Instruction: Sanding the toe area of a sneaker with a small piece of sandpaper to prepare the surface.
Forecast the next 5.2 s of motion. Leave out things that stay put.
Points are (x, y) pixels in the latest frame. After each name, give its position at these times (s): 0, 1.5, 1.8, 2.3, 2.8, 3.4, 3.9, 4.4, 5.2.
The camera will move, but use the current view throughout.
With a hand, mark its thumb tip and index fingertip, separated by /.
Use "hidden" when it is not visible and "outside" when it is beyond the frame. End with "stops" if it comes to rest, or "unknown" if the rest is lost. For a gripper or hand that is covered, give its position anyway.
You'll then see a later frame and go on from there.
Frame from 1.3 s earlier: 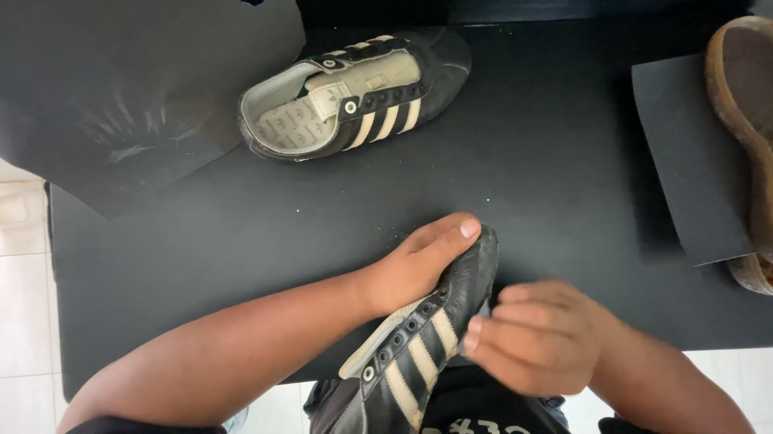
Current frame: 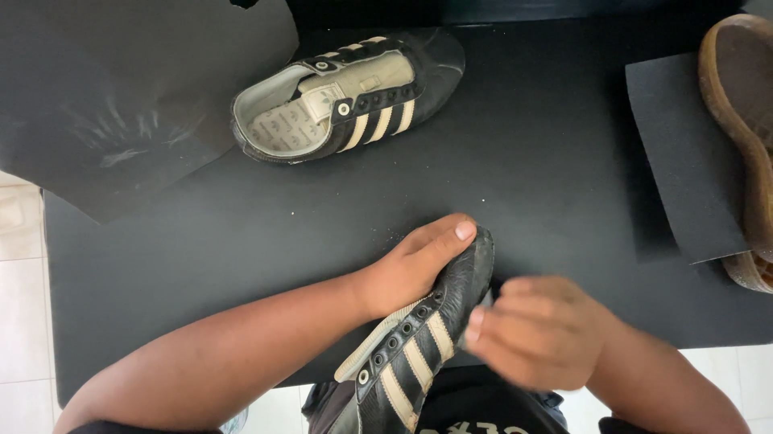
small folded piece of sandpaper: (481, 306) (473, 320) (472, 325) (486, 294) (479, 314) (488, 295) (473, 324) (488, 294) (485, 301)
right hand: (471, 338)/(474, 342) (475, 351)/(468, 351) (470, 352)/(468, 354) (476, 322)/(480, 321) (467, 350)/(472, 351) (482, 311)/(485, 321) (466, 350)/(471, 354) (479, 320)/(481, 322) (474, 328)/(479, 332)

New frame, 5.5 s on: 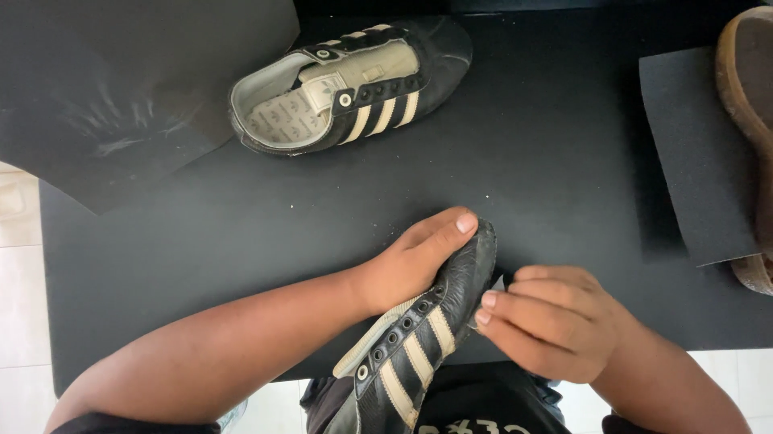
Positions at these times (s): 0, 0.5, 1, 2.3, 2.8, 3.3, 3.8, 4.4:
small folded piece of sandpaper: (490, 292) (472, 323) (483, 305) (472, 323) (490, 296) (474, 321) (487, 299) (475, 318)
right hand: (481, 310)/(483, 319) (463, 349)/(470, 353) (473, 329)/(477, 336) (462, 344)/(470, 350) (484, 313)/(486, 324) (461, 350)/(466, 351) (472, 324)/(480, 329) (464, 346)/(469, 348)

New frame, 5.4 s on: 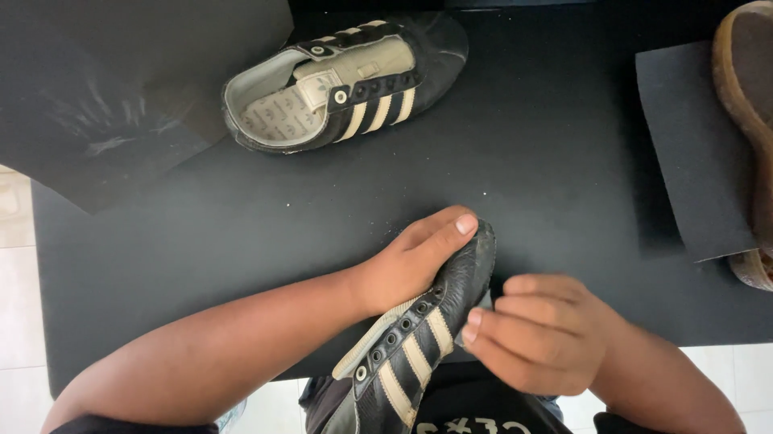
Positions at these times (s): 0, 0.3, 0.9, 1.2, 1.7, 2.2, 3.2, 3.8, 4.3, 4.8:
small folded piece of sandpaper: (478, 307) (488, 287) (491, 282) (490, 283) (484, 294) (489, 287) (483, 297) (480, 306) (490, 280) (497, 265)
right hand: (470, 331)/(476, 339) (476, 317)/(482, 322) (484, 296)/(487, 306) (484, 300)/(487, 309) (475, 323)/(479, 327) (480, 315)/(484, 319) (472, 324)/(479, 328) (471, 333)/(474, 339) (482, 306)/(487, 305) (488, 282)/(492, 289)

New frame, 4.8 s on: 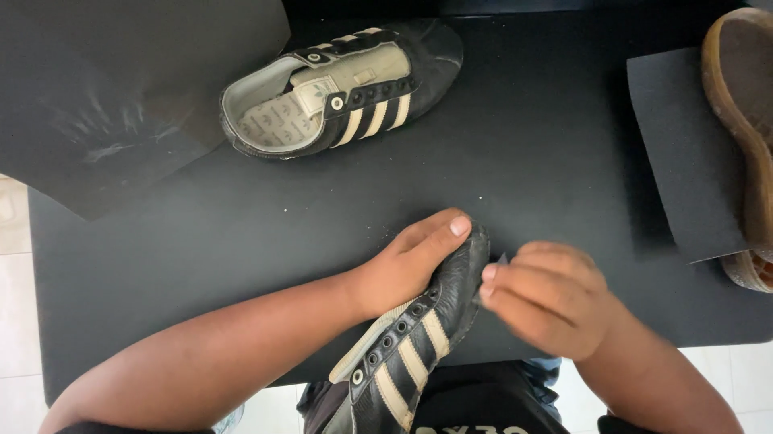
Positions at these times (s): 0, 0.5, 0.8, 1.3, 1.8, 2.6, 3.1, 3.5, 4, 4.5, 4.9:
small folded piece of sandpaper: (492, 268) (478, 299) (484, 282) (486, 280) (495, 262) (488, 278) (492, 266) (495, 265) (487, 277) (485, 281) (489, 269)
left hand: (464, 220)/(448, 252) (466, 221)/(454, 255) (464, 222)/(451, 254) (465, 221)/(452, 253) (458, 223)/(472, 252) (466, 221)/(450, 256) (467, 220)/(448, 254) (459, 225)/(475, 250) (459, 224)/(475, 252) (468, 220)/(453, 255) (465, 219)/(453, 254)
right hand: (483, 284)/(487, 291) (476, 320)/(477, 326) (478, 309)/(481, 312) (481, 305)/(484, 307) (492, 274)/(491, 279) (481, 300)/(486, 305) (490, 288)/(493, 289) (501, 277)/(492, 278) (479, 305)/(478, 313) (482, 306)/(484, 309) (485, 294)/(488, 294)

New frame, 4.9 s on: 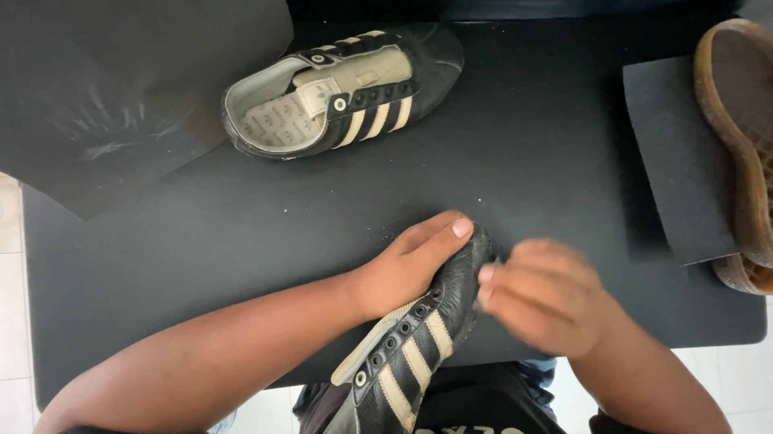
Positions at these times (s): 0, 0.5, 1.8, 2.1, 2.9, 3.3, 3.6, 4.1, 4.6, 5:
small folded piece of sandpaper: (488, 270) (493, 262) (485, 278) (481, 285) (480, 283) (488, 266) (480, 285) (566, 229) (640, 228) (631, 233)
left hand: (464, 221)/(451, 256) (457, 227)/(474, 251) (466, 222)/(450, 254) (466, 222)/(446, 254) (456, 227)/(472, 253) (455, 229)/(472, 252) (456, 227)/(472, 252) (467, 227)/(480, 248) (476, 219)/(473, 254) (470, 221)/(468, 255)
right hand: (483, 295)/(487, 295) (494, 278)/(489, 278) (481, 300)/(482, 303) (478, 301)/(481, 307) (478, 298)/(473, 303) (482, 282)/(481, 292) (474, 311)/(471, 320) (595, 227)/(576, 225) (673, 212)/(653, 213) (664, 216)/(648, 219)

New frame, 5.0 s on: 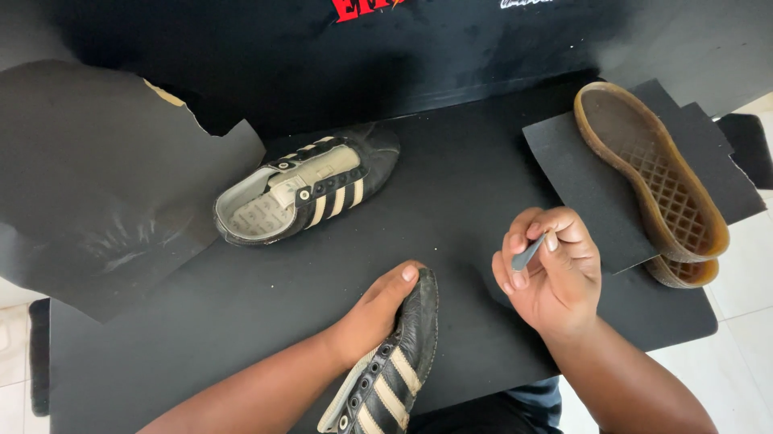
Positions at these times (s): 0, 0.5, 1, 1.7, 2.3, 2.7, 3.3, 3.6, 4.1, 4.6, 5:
black sneaker with white stripes: (384, 380) (384, 380) (386, 382) (370, 372) (338, 336) (332, 313) (348, 322) (357, 311) (368, 295) (365, 300) (364, 300)
small folded piece of sandpaper: (527, 253) (506, 250) (482, 242) (451, 250) (455, 231) (455, 223) (420, 237) (424, 241) (423, 244) (423, 251) (420, 261)
left hand: (414, 266)/(424, 297) (409, 267)/(423, 292) (407, 269)/(426, 282) (405, 259)/(425, 267) (402, 215)/(413, 229) (391, 200)/(409, 211) (402, 206)/(420, 221) (399, 201)/(405, 232) (400, 205)/(388, 224) (398, 210)/(391, 226) (397, 206)/(386, 232)
right hand: (547, 236)/(533, 241) (531, 238)/(522, 238) (486, 263)/(500, 240) (452, 249)/(448, 245) (457, 227)/(457, 227) (461, 218)/(459, 218) (432, 235)/(420, 228) (433, 238)/(428, 234) (427, 240)/(434, 251) (424, 241)/(436, 257) (417, 246)/(430, 269)

